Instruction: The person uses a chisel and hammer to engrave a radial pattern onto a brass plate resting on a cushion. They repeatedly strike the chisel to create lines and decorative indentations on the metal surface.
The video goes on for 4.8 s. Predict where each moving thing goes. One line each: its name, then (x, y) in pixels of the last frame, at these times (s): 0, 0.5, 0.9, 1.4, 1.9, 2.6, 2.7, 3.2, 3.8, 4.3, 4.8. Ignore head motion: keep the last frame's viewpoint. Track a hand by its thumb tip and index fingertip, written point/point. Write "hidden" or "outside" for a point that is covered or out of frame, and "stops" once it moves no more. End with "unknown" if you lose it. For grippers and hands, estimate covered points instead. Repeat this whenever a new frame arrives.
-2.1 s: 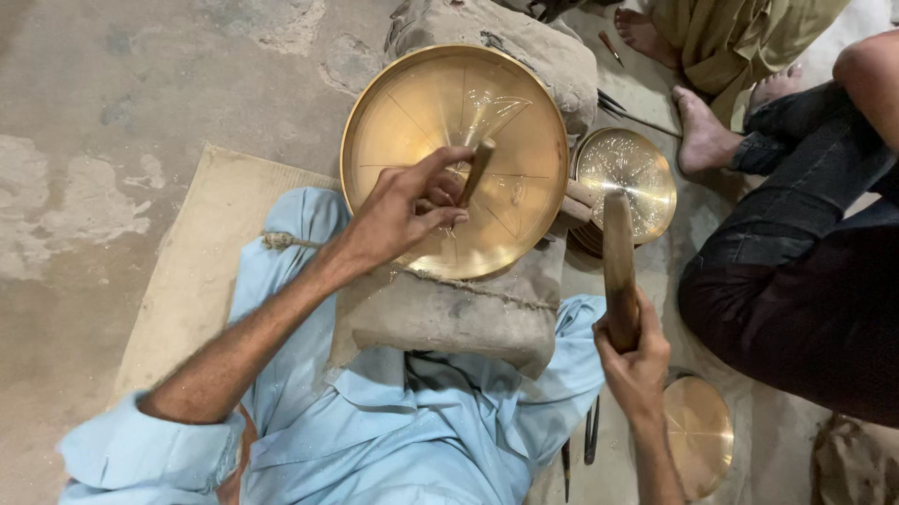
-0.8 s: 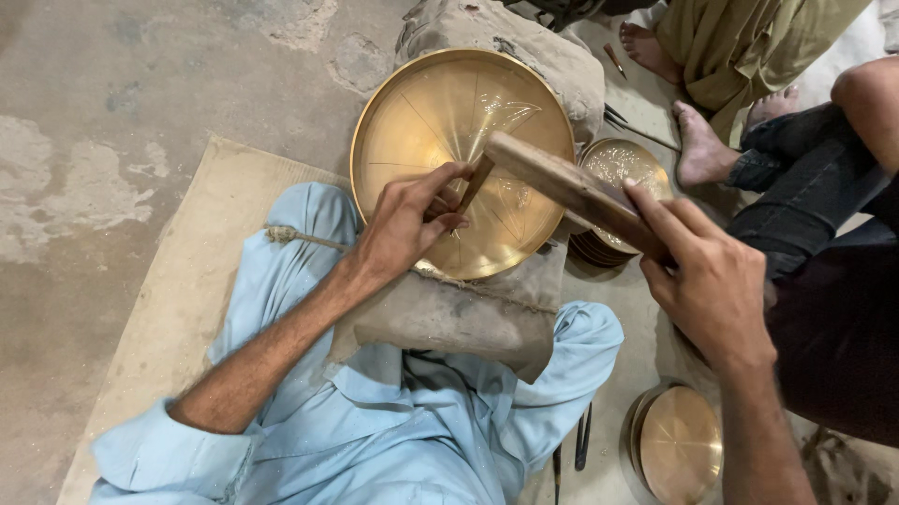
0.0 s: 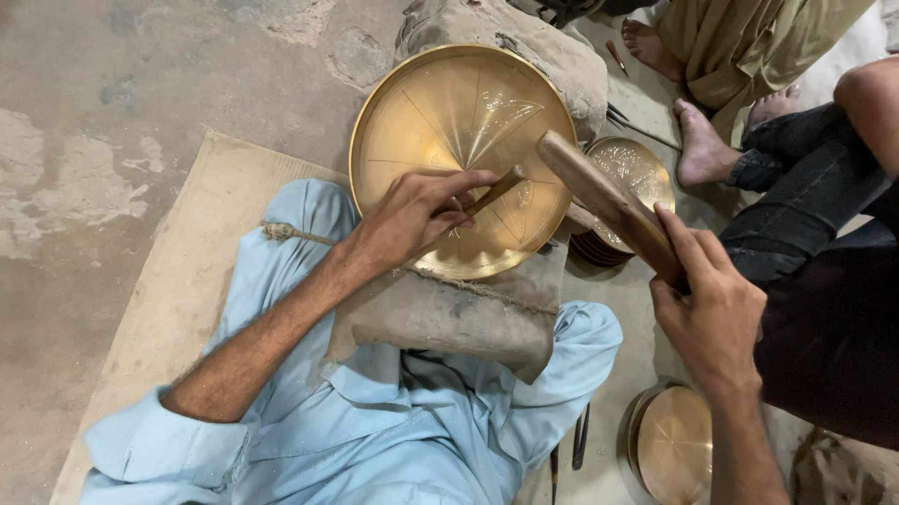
engraving chisel: (493, 194) (488, 185) (472, 179) (486, 193) (485, 196) (489, 200) (492, 199) (492, 203) (489, 193) stops
wooden mallet stick: (615, 210) (645, 226) (626, 158) (605, 204) (591, 202) (585, 212) (643, 222) (625, 206) (661, 177) (598, 209) (637, 206)
left hand: (468, 222)/(495, 172) (473, 216)/(490, 160) (468, 218)/(470, 162) (468, 224)/(485, 173) (469, 224)/(489, 173) (470, 225)/(491, 176) (466, 228)/(487, 183) (463, 229)/(495, 185) (461, 225)/(480, 175) (462, 225)/(484, 176) (456, 227)/(475, 176)
right hand: (660, 277)/(665, 208) (642, 265)/(650, 204) (657, 229)/(670, 151) (658, 272)/(655, 196) (652, 264)/(648, 198) (638, 279)/(635, 210) (641, 264)/(669, 201) (654, 272)/(670, 211) (638, 251)/(682, 192) (644, 276)/(646, 206) (642, 265)/(673, 204)

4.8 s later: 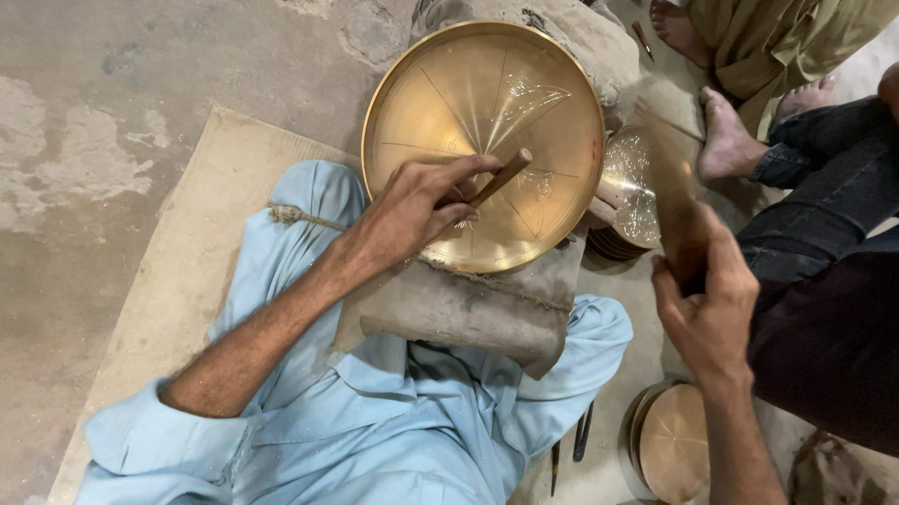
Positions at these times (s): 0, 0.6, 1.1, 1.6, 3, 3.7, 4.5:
large brass plate: (483, 147) (483, 147) (483, 147) (483, 147) (500, 188) (526, 138) (526, 138)
engraving chisel: (500, 180) (504, 187) (266, 187) (279, 283) (289, 261) (454, 147) (575, 146)
wooden mallet stick: (673, 201) (670, 259) (579, 399) (568, 435) (568, 435) (568, 435) (607, 413)
left hand: (471, 214)/(494, 161) (473, 218)/(502, 167) (297, 215)/(252, 165) (306, 306)/(269, 270) (316, 288)/(278, 245) (464, 194)/(447, 129) (548, 177)/(583, 130)
right hand: (664, 262)/(705, 199) (652, 279)/(668, 221) (563, 388)/(579, 360) (571, 269)/(566, 264) (568, 227)/(571, 235) (665, 290)/(662, 274) (574, 381)/(568, 364)

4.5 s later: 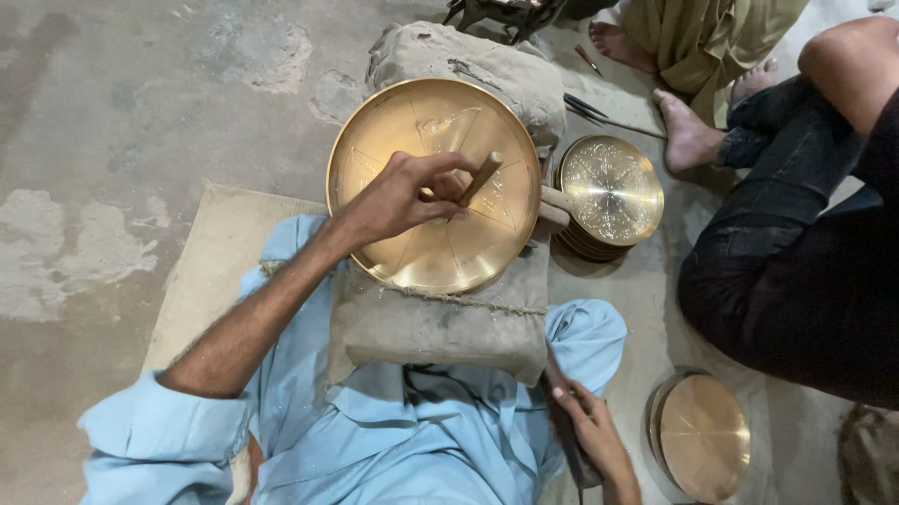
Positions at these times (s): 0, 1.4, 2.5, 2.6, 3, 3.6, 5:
engraving chisel: (479, 181) (503, 207) (498, 209) (497, 207) (494, 204) (490, 203) (467, 196)
wooden mallet stick: (567, 418) (602, 198) (544, 216) (574, 209) (573, 241) (529, 206) (522, 187)
left hand: (463, 212)/(481, 167) (467, 221)/(504, 192) (461, 219)/(497, 192) (462, 221)/(498, 191) (460, 222)/(494, 187) (457, 222)/(488, 181) (441, 225)/(465, 178)
right hand: (561, 393)/(557, 377) (571, 299)/(616, 251) (564, 301)/(599, 266) (570, 298)/(611, 260) (570, 294)/(604, 251) (571, 290)/(606, 245) (575, 270)/(603, 222)

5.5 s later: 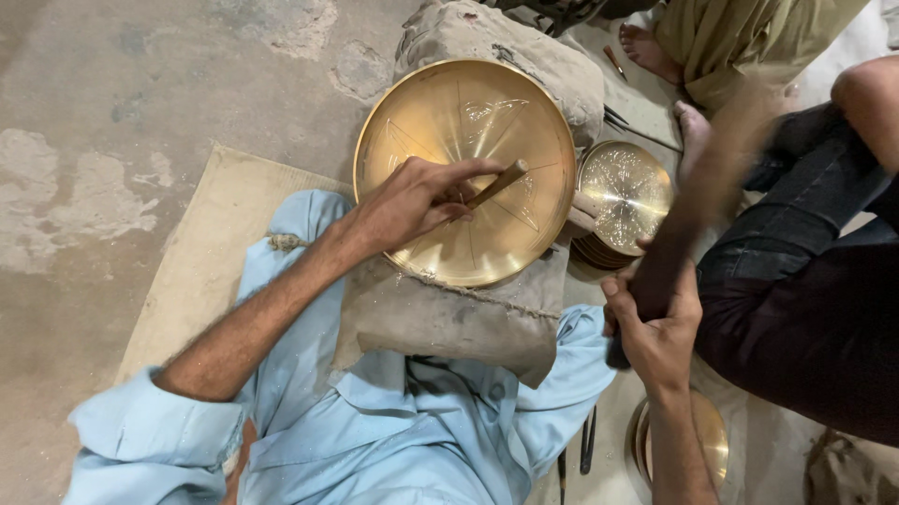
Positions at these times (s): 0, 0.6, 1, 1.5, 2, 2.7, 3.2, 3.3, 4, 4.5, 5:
engraving chisel: (496, 187) (523, 195) (531, 213) (527, 217) (525, 213) (518, 208) (514, 205) (512, 203) (507, 196) (501, 195) (498, 198)
wooden mallet stick: (695, 210) (641, 236) (624, 245) (596, 254) (596, 250) (582, 240) (652, 233) (589, 233) (586, 223) (579, 220) (579, 224)
left hand: (470, 215)/(500, 164) (491, 212)/(526, 180) (489, 217)/(536, 195) (485, 214)/(536, 199) (488, 219)/(531, 198) (480, 216)/(520, 193) (478, 221)/(516, 188) (478, 219)/(515, 185) (468, 219)/(506, 177) (467, 218)/(501, 175) (464, 221)/(498, 179)
right hand: (610, 283)/(644, 250) (605, 301)/(645, 260) (600, 305)/(645, 268) (603, 307)/(638, 267) (601, 311)/(634, 262) (602, 299)/(635, 247) (610, 298)/(649, 243) (616, 298)/(647, 241) (615, 285)/(636, 221) stops

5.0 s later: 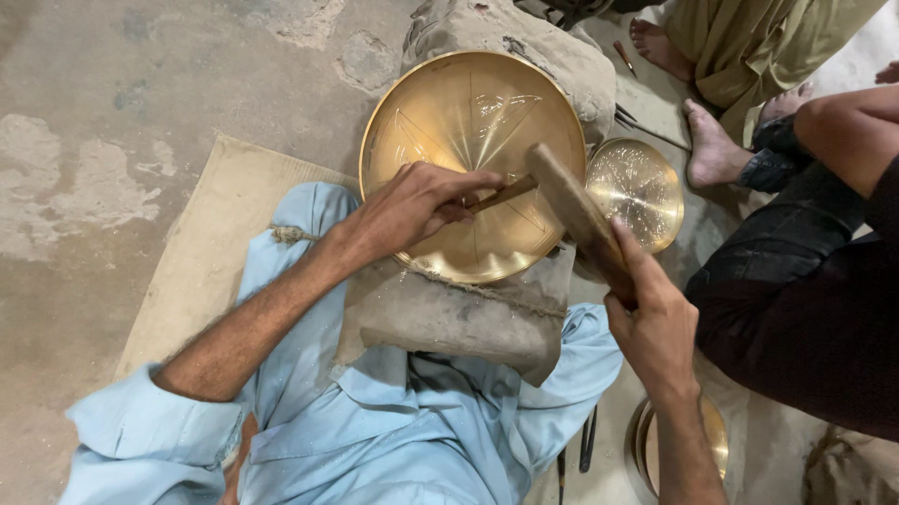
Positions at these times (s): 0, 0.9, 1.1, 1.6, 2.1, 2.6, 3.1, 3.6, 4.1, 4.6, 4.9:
wooden mallet stick: (584, 223) (695, 198) (603, 213) (623, 206) (583, 216) (682, 203) (585, 214) (581, 212) (575, 215) (577, 217) (594, 222)
right hand: (614, 286)/(640, 218) (620, 271)/(681, 216) (621, 283)/(647, 219) (628, 273)/(665, 218) (621, 279)/(644, 219) (619, 272)/(660, 229) (625, 280)/(645, 220) (611, 288)/(630, 222) (604, 288)/(623, 228) (598, 293)/(622, 234) (595, 288)/(626, 235)

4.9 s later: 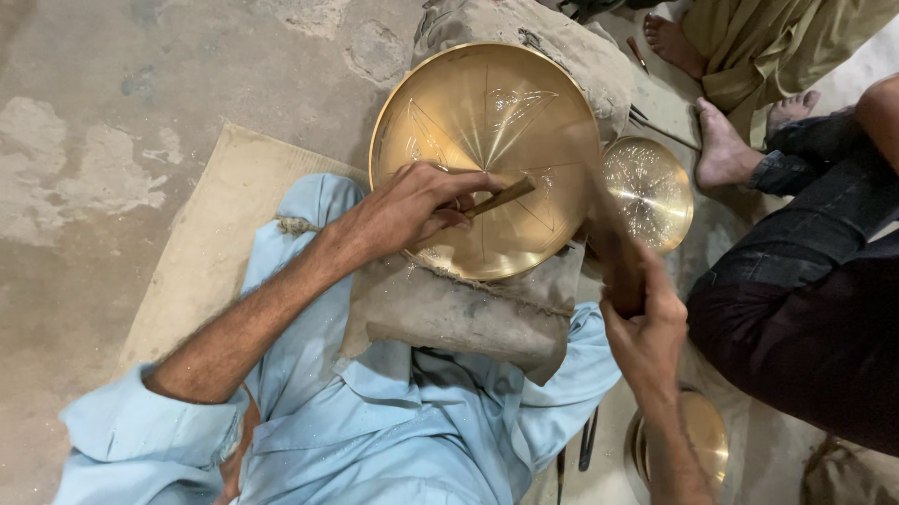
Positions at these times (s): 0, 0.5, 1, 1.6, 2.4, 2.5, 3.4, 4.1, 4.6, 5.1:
engraving chisel: (500, 198) (496, 194) (499, 199) (498, 203) (496, 208) (497, 210) (493, 218) (488, 230) (498, 179) (517, 160)
wooden mallet stick: (608, 224) (619, 223) (581, 229) (638, 275) (661, 262) (573, 269) (620, 304) (583, 317) (580, 318) (678, 261)
left hand: (468, 226)/(508, 177) (468, 226)/(502, 178) (465, 224)/(502, 179) (463, 225)/(500, 184) (457, 226)/(495, 192) (454, 225)/(494, 193) (448, 230)/(494, 204) (448, 236)/(491, 214) (468, 202)/(502, 172) (496, 194)/(519, 143)
right hand: (606, 291)/(640, 238) (585, 305)/(628, 245) (602, 310)/(632, 254) (596, 310)/(640, 272) (578, 338)/(613, 306) (568, 349)/(599, 306) (553, 360)/(584, 328) (540, 374)/(570, 341) (560, 388)/(593, 343) (647, 326)/(685, 284)

